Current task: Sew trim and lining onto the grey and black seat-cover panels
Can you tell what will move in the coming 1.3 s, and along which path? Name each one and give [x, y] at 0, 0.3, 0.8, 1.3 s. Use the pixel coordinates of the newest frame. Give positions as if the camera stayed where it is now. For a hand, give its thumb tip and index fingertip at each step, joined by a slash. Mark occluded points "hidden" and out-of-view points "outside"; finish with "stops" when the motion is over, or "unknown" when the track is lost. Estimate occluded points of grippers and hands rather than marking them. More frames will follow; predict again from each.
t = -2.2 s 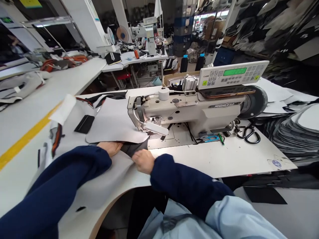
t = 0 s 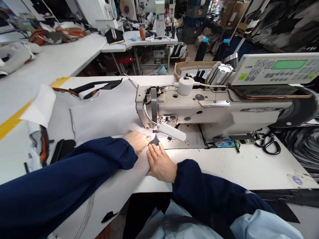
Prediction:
left hand: [143, 142]/[147, 140] [145, 143]/[148, 140] [139, 145]/[141, 147] [146, 148]/[144, 148]
right hand: [147, 162]/[146, 149] [148, 160]/[145, 150] [141, 169]/[141, 158] [136, 168]/[139, 154]

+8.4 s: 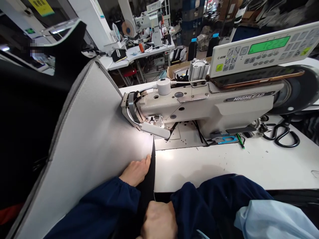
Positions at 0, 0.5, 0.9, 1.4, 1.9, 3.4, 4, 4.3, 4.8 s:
grey and black seat cover: [82, 146] [80, 134] [83, 129] [84, 127] [90, 138] [76, 140] [80, 137] [82, 141] [74, 159]
left hand: [138, 166]/[149, 156] [148, 154]/[148, 157] [149, 147]/[148, 151] [141, 152]/[147, 153] [141, 154]/[148, 157] [121, 152]/[132, 147] [102, 159]/[105, 172] [106, 163]/[107, 177] [116, 187]/[124, 188]
right hand: [143, 207]/[147, 217] [147, 209]/[145, 204] [147, 193]/[145, 190] [151, 184]/[150, 184] [151, 178]/[152, 178] [157, 167]/[153, 162] [153, 156]/[151, 155] [152, 154]/[151, 153] [157, 174]/[153, 167]

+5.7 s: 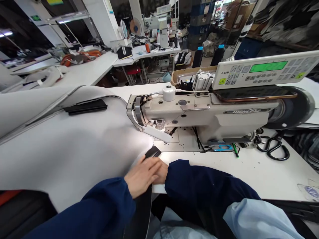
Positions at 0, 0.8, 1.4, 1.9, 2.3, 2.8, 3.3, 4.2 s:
grey and black seat cover: [77, 156] [83, 151] [88, 149] [86, 147] [86, 147] [84, 147] [86, 147] [74, 130]
left hand: [155, 177]/[162, 166] [149, 145]/[146, 141] [149, 144]/[149, 144] [149, 145]/[151, 142] [149, 144]/[150, 144] [149, 151]/[151, 148] [118, 169]/[125, 159] [106, 165]/[117, 163]
right hand: [143, 170]/[143, 168] [147, 163]/[144, 155] [147, 164]/[145, 156] [149, 164]/[146, 157] [150, 161]/[149, 156] [153, 168]/[151, 165] [141, 181]/[138, 174] [131, 175]/[129, 172]

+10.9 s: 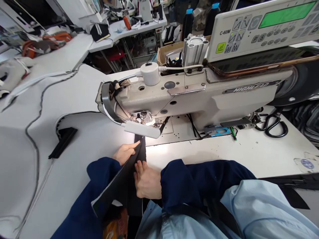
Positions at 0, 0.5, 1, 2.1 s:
grey and black seat cover: [67, 153] [68, 153] [68, 147] [70, 144]
right hand: [135, 182]/[135, 172] [136, 184]/[141, 178] [138, 170]/[138, 161] [138, 175]/[140, 179]

